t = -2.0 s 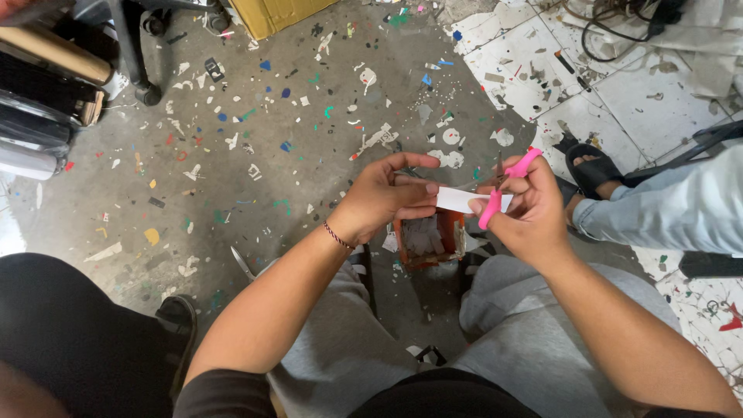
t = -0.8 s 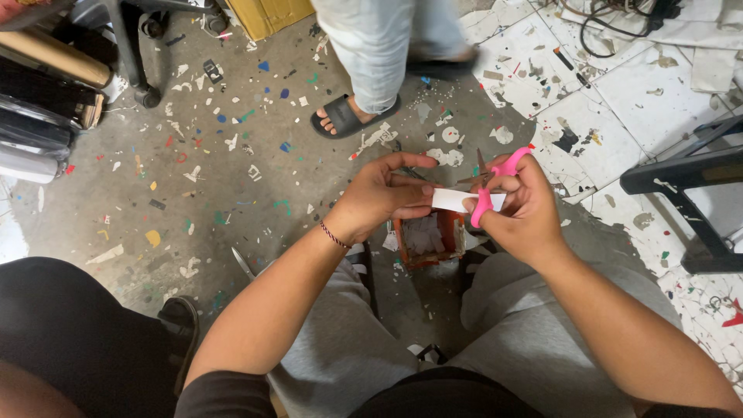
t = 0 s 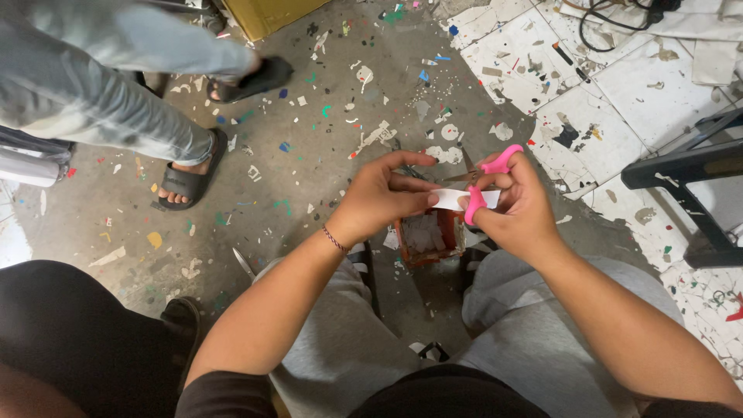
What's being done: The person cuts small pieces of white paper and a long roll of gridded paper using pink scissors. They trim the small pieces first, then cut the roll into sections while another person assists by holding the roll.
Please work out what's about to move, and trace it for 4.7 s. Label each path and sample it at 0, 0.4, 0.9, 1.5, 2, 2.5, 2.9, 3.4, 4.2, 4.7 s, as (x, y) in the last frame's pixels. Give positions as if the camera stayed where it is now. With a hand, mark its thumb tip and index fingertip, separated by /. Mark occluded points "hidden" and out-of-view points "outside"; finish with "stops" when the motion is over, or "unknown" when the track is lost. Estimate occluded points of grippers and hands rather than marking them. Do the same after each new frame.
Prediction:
pink-handled scissors: (478, 180) (475, 180) (478, 176) (473, 182) (519, 172) (492, 171) (534, 155) (558, 147) (653, 124) (554, 192)
small white paper strip: (462, 200) (458, 199) (457, 196) (452, 203) (443, 159) (467, 173) (479, 182) (486, 182) (455, 180) (470, 198)
left hand: (429, 198)/(432, 165) (428, 198)/(431, 163) (422, 199)/(435, 165) (434, 211)/(448, 175) (425, 179)/(427, 146) (448, 200)/(441, 135) (460, 206)/(454, 140) (463, 207)/(462, 142) (437, 206)/(442, 143) (437, 204)/(443, 191)
right hand: (467, 203)/(484, 168) (472, 205)/(481, 168) (467, 203)/(482, 167) (464, 209)/(478, 175) (486, 177)/(515, 154) (459, 196)/(466, 173) (494, 174)/(517, 145) (507, 174)/(543, 136) (611, 118)/(647, 112) (499, 204)/(547, 179)

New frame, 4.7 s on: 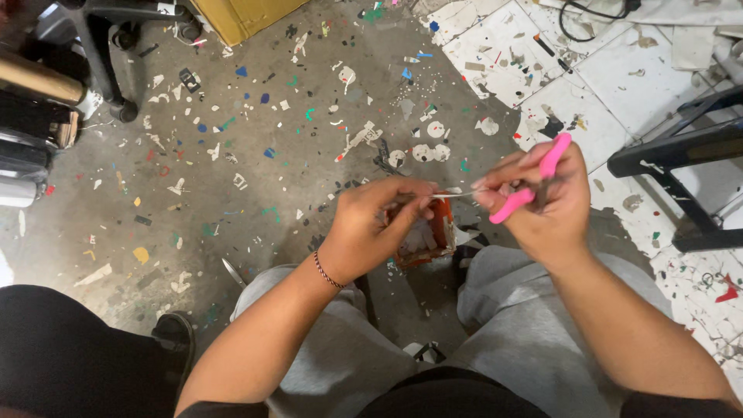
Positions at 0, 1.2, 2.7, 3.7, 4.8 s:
pink-handled scissors: (536, 183) (521, 237) (508, 242) (483, 214) (477, 174)
small white paper strip: (453, 194) (451, 205) (459, 214) (439, 218) (442, 200)
left hand: (419, 202)/(425, 189) (446, 228)/(448, 191) (441, 232)/(463, 197) (444, 228)/(439, 231) (428, 203)/(435, 201)
right hand: (482, 198)/(529, 171) (476, 232)/(516, 199) (473, 237)/(501, 206) (456, 223)/(485, 189) (457, 196)/(475, 172)

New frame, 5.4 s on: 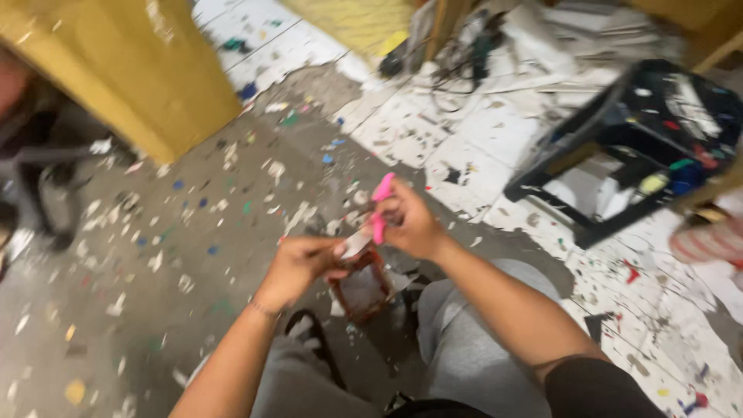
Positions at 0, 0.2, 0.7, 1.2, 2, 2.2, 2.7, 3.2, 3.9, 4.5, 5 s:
pink-handled scissors: (380, 208) (385, 206) (379, 201) (371, 206) (379, 200) (370, 210) (372, 216) (381, 209) (377, 203) (382, 199) (366, 225)
small white paper strip: (356, 242) (353, 241) (343, 237) (339, 232) (345, 227) (338, 232) (337, 238) (349, 228) (338, 226) (329, 222) (327, 226)
left hand: (340, 248)/(348, 244) (334, 244)/(349, 239) (323, 241)/(343, 230) (336, 232)/(338, 229) (340, 227)/(346, 227) (340, 230)/(339, 229) (343, 228)/(338, 229) (332, 226)/(333, 223) (343, 233)/(342, 231) (328, 227)/(329, 236) (325, 231)/(324, 230)
right hand: (374, 230)/(376, 193) (370, 228)/(379, 194) (364, 223)/(375, 192) (361, 227)/(367, 195) (360, 223)/(365, 188) (359, 228)/(362, 193) (365, 229)/(368, 205) (365, 231)/(369, 205) (358, 224)/(370, 194) (364, 233)/(359, 203) (356, 244)/(351, 238)

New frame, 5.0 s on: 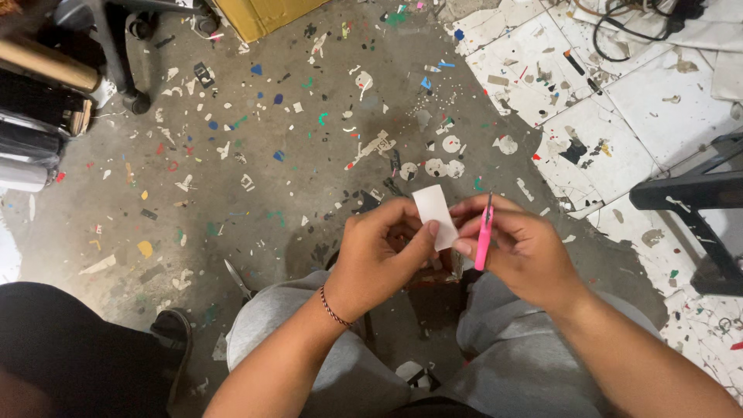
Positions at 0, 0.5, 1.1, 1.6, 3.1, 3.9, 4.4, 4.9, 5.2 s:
pink-handled scissors: (485, 230) (518, 217) (520, 228) (473, 247) (478, 255) (479, 255) (479, 257) (475, 260) (474, 261)
small white paper strip: (435, 216) (453, 223) (434, 201) (428, 182) (439, 188) (438, 190) (436, 194) (432, 203) (431, 205)
left hand: (434, 228)/(431, 224) (451, 247)/(449, 248) (441, 225)/(435, 241) (434, 214)/(434, 221) (445, 217)/(442, 233) (445, 217)/(442, 233) (444, 220)/(441, 236) (434, 208)/(435, 230) (431, 209)/(432, 233)
right hand: (464, 250)/(460, 238) (476, 240)/(471, 222) (489, 257)/(488, 236) (471, 293)/(458, 257) (484, 299)/(473, 283) (474, 290)/(462, 285) (477, 295)/(467, 290) (473, 300)/(464, 295) (473, 300)/(461, 294)

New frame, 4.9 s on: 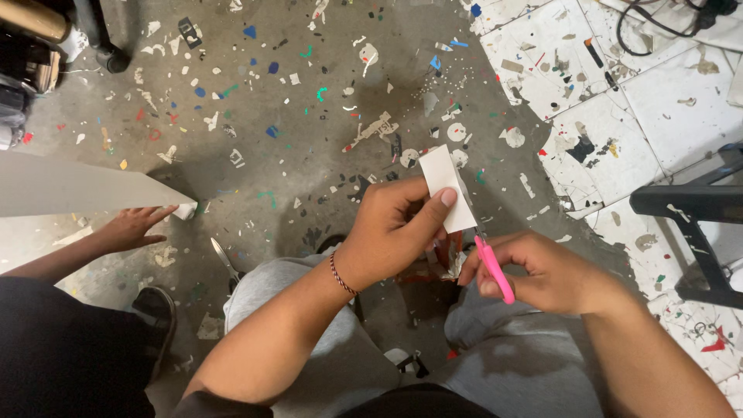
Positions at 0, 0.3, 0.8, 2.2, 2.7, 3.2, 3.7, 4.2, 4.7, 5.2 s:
pink-handled scissors: (484, 250) (483, 250) (486, 255) (481, 253) (486, 258) (490, 264) (494, 271) (538, 206) (539, 177) (550, 182)
small white paper strip: (448, 189) (446, 191) (441, 185) (454, 208) (458, 215) (459, 219) (410, 169) (466, 192) (507, 192) (455, 160)
left hand: (451, 196)/(448, 219) (447, 196)/(444, 221) (441, 188)/(448, 207) (457, 210)/(456, 234) (460, 217)/(457, 241) (462, 221)/(463, 241) (417, 176)/(428, 192) (454, 211)/(449, 191) (470, 225)/(461, 204) (355, 191)/(350, 168)
right hand: (479, 291)/(469, 284) (479, 291)/(467, 283) (493, 305)/(487, 295) (470, 284)/(464, 283) (473, 282)/(465, 279) (476, 288)/(477, 285) (486, 300)/(482, 286) (503, 225)/(505, 190) (520, 195)/(520, 194) (522, 202)/(521, 191)

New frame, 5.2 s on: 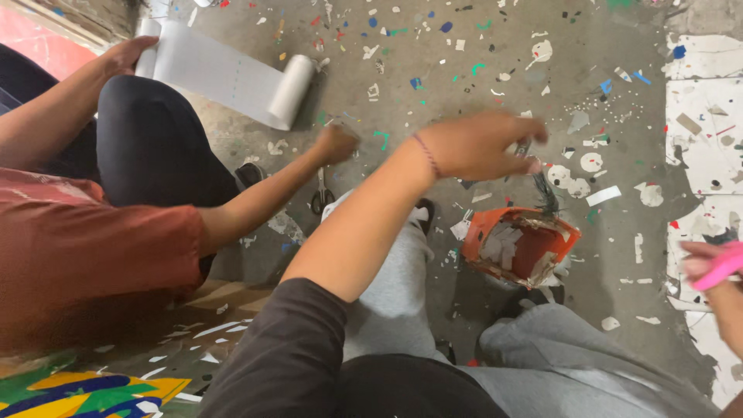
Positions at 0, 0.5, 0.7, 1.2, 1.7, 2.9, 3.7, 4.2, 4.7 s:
pink-handled scissors: (720, 267) (649, 271) (628, 258) (610, 243) (610, 251) (640, 218) (455, 210) (462, 232) (483, 197)
roll of white gridded paper: (218, 72) (218, 72) (218, 72) (183, 77) (223, 92) (341, 1) (500, 78) (502, 90) (497, 90)
left hand: (538, 163)/(539, 141) (459, 113)/(444, 112) (442, 61)/(440, 63) (269, 82)/(299, 95) (265, 124)/(292, 132) (448, 65)/(436, 46) outside outside outside
right hand: (672, 271)/(673, 260) (623, 279)/(632, 261) (608, 278)/(618, 258) (604, 269)/(595, 251) (596, 274)/(610, 268) (613, 231)/(622, 203) (446, 226)/(457, 236) (449, 259)/(449, 244) (450, 203)/(449, 210)

